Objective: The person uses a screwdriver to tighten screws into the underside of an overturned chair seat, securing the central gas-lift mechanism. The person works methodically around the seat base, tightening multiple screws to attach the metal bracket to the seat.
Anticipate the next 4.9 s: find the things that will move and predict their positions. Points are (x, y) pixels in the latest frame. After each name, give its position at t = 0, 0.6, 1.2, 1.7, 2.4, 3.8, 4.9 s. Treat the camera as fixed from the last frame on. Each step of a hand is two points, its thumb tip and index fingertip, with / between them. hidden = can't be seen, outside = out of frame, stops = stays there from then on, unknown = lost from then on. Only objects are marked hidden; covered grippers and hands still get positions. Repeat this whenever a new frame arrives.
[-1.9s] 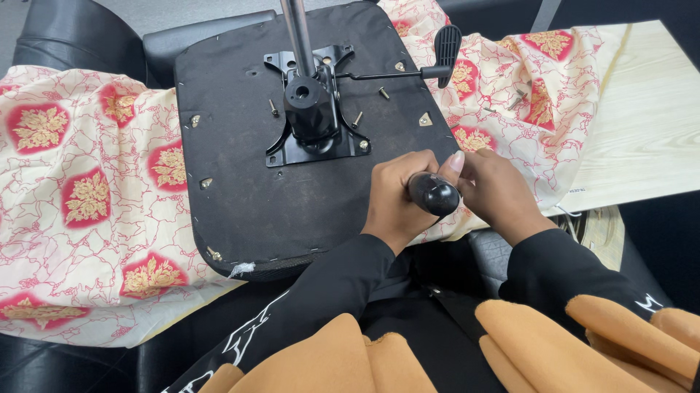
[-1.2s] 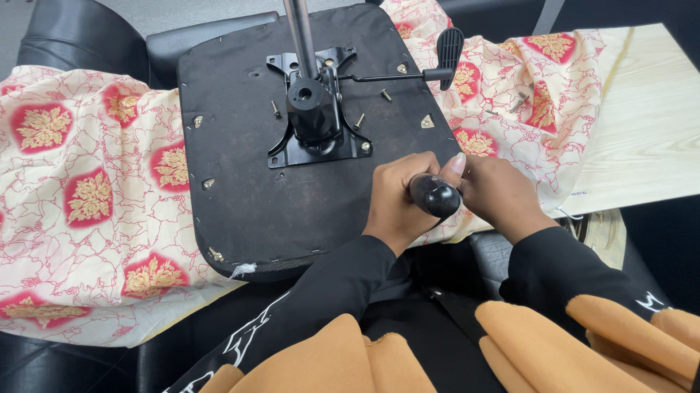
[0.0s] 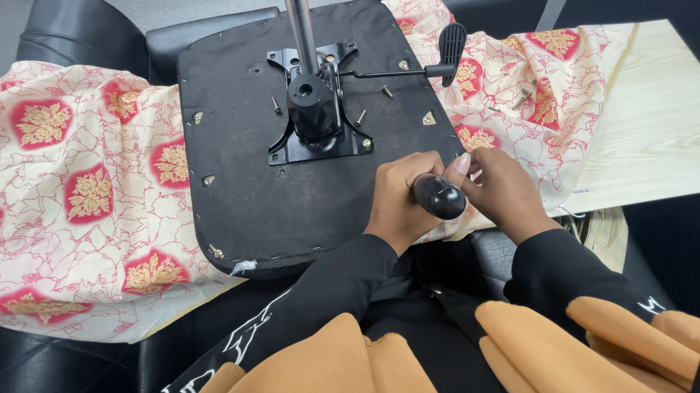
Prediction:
black-handled screwdriver: (439, 196) (437, 198) (435, 197) (434, 196) (439, 197) (521, 153) (535, 125)
left hand: (466, 168)/(434, 189) (465, 167)/(432, 189) (464, 172)/(431, 190) (465, 168)/(433, 192) (464, 171)/(434, 190) (541, 163)/(527, 154) (563, 144)/(542, 135)
right hand: (455, 177)/(471, 172) (461, 176)/(471, 177) (454, 175)/(469, 172) (454, 174)/(469, 179) (455, 176)/(473, 182) (479, 196)/(481, 191) (465, 197)/(471, 175)

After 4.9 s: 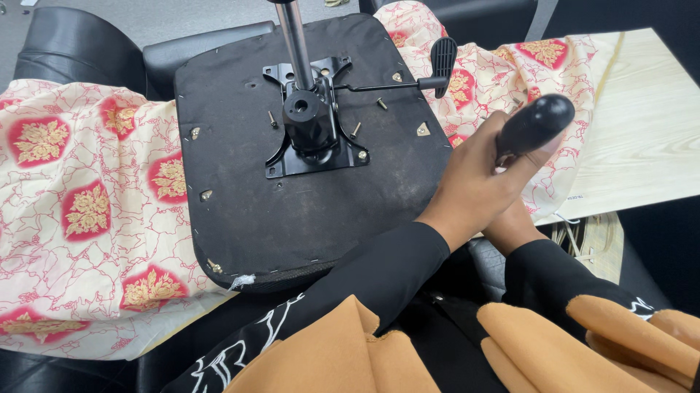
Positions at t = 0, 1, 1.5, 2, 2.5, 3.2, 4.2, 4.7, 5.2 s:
black-handled screwdriver: (525, 131) (492, 99) (508, 101) (534, 121) (525, 115) (528, 106) (505, 94) (494, 94) (506, 98)
left hand: (552, 149)/(532, 140) (477, 140)/(486, 116) (494, 144)/(488, 110) (498, 158)/(507, 125) (494, 154)/(503, 118) (528, 144)/(503, 123) (500, 132)/(493, 102) (505, 124)/(485, 94) (509, 129)/(494, 95)
right hand: (460, 201)/(465, 180) (462, 191)/(465, 172) (463, 182)/(467, 164) (463, 187)/(466, 178) (465, 185)/(468, 173) (461, 184)/(465, 173) (461, 184)/(469, 172) (459, 180)/(470, 169) (466, 186)/(473, 177)

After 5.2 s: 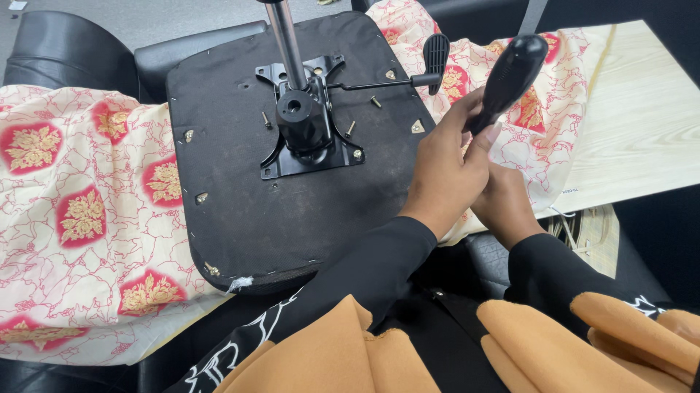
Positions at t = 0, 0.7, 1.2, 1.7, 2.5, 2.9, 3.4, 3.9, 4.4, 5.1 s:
black-handled screwdriver: (499, 96) (495, 104) (472, 99) (470, 104) (470, 104) (472, 103) (469, 101) (463, 101) stops
left hand: (502, 126)/(487, 93) (484, 137)/(487, 97) (462, 135)/(458, 93) (459, 141)/(456, 100) (456, 142)/(454, 100) (456, 143)/(454, 100) (453, 141)/(452, 99) (455, 142)/(446, 98) (466, 134)/(451, 107) (459, 135)/(445, 107)
right hand: (462, 184)/(468, 175) (463, 185)/(467, 169) (453, 186)/(448, 170) (455, 190)/(448, 174) (451, 189)/(450, 174) (452, 189)/(457, 187) (449, 192)/(454, 187) (445, 187)/(449, 169) (452, 191)/(458, 186) (450, 192)/(457, 186)

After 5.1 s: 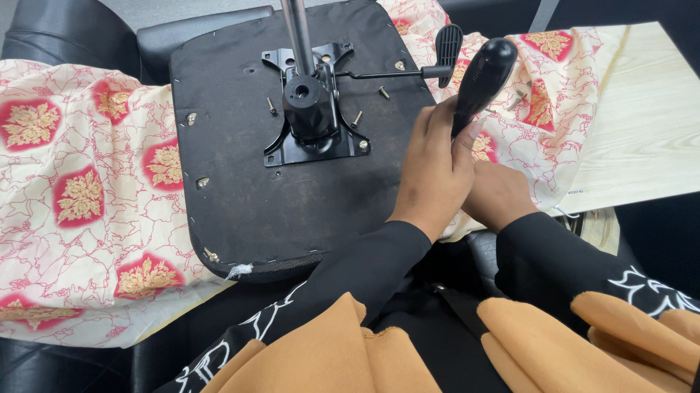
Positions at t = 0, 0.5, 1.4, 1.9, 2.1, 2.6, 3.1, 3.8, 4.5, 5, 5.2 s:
black-handled screwdriver: (476, 94) (474, 92) (469, 93) (472, 93) (470, 90) (470, 89) (479, 93) (482, 94) (509, 108) (521, 110) (528, 110)
left hand: (474, 128)/(461, 98) (469, 135)/(457, 95) (466, 134)/(454, 96) (467, 134)/(455, 98) (466, 133)/(454, 92) (466, 131)/(455, 95) (468, 136)/(462, 98) (468, 140)/(467, 99) (493, 146)/(493, 108) (508, 147)/(507, 108) (512, 148)/(513, 106)
right hand: (457, 187)/(464, 182) (455, 186)/(460, 184) (454, 190)/(462, 189) (463, 192)/(458, 179) (447, 193)/(455, 188) (468, 192)/(474, 188) (447, 193)/(452, 179) (459, 193)/(460, 172) (535, 323)/(531, 306) stops

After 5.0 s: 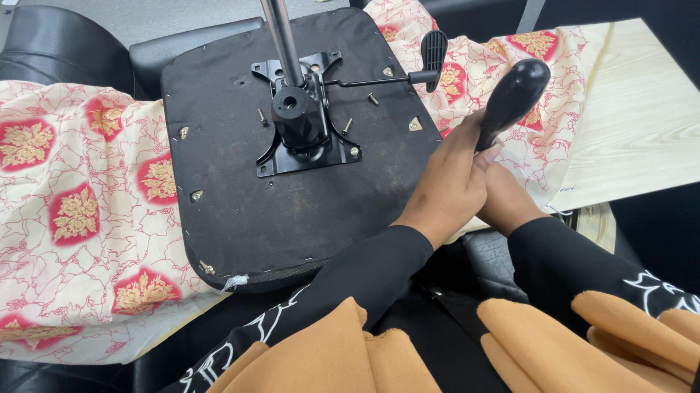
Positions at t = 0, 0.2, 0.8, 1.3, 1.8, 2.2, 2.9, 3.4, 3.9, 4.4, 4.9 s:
black-handled screwdriver: (504, 110) (511, 110) (507, 112) (498, 112) (498, 111) (493, 110) (489, 108) (491, 102) (464, 108) (480, 101) (478, 108)
left hand: (494, 147)/(491, 109) (497, 148)/(497, 107) (505, 147)/(498, 114) (497, 145)/(487, 116) (496, 145)/(487, 116) (495, 144)/(483, 115) (491, 143)/(481, 112) (484, 140)/(476, 110) (490, 137)/(468, 126) (490, 128)/(470, 101) (494, 141)/(481, 109)
right hand: (529, 318)/(527, 301) (530, 318)/(527, 300) (484, 234)/(484, 222) (455, 184)/(456, 175) (453, 183)/(454, 173) (452, 182)/(451, 170) (449, 183)/(449, 169) (448, 186)/(448, 169) (451, 174)/(453, 161) (448, 174)/(454, 152) (458, 177)/(457, 166)

